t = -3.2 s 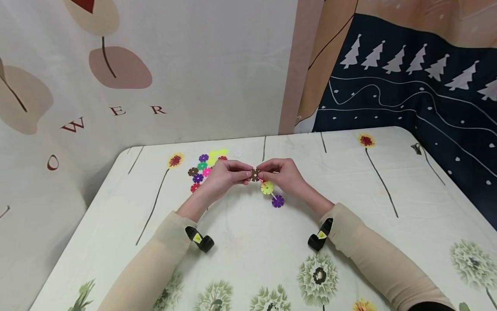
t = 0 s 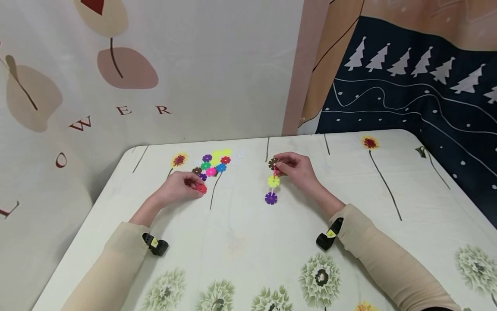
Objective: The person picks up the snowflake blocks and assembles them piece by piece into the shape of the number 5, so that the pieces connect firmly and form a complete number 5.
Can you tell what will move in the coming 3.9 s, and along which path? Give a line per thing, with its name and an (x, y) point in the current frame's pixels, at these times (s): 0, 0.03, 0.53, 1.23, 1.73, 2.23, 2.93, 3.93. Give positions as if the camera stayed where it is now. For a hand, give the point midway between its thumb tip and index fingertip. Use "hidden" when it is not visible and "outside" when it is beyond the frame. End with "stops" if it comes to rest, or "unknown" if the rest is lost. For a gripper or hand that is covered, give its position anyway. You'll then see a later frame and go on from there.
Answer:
chain of joined snowflake blocks: (273, 181) (273, 181) (273, 182) (269, 184) (266, 184) (266, 185) (265, 187) (264, 190)
brown snowflake block: (273, 163) (273, 163) (272, 164) (267, 166) (264, 166) (264, 167) (263, 169) (261, 172)
red snowflake block: (201, 188) (201, 188) (213, 187) (242, 173) (252, 169) (255, 167) (255, 169) (253, 172)
left hand: (191, 190) (191, 190) (202, 186) (230, 174) (242, 169) (243, 169) (244, 171) (240, 173)
right hand: (266, 161) (266, 161) (265, 162) (260, 163) (257, 163) (256, 164) (256, 166) (254, 169)

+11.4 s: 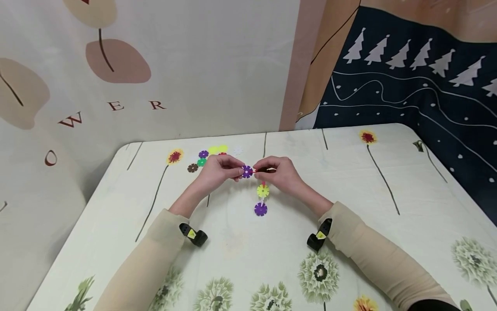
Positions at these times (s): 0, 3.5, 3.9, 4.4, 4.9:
brown snowflake block: (193, 168) hidden (235, 174) (245, 174) (246, 174)

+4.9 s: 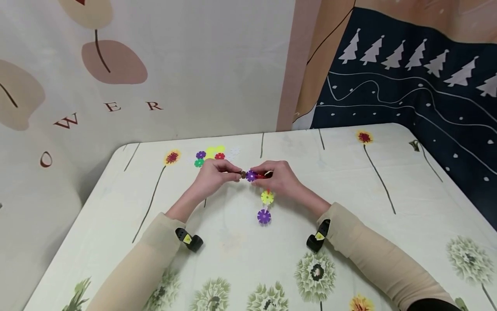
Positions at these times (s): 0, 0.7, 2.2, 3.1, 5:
pink snowflake block: hidden (202, 169) (202, 169) (202, 169) (221, 178)
left hand: (230, 175) (231, 179) (231, 176) (229, 177) (213, 174)

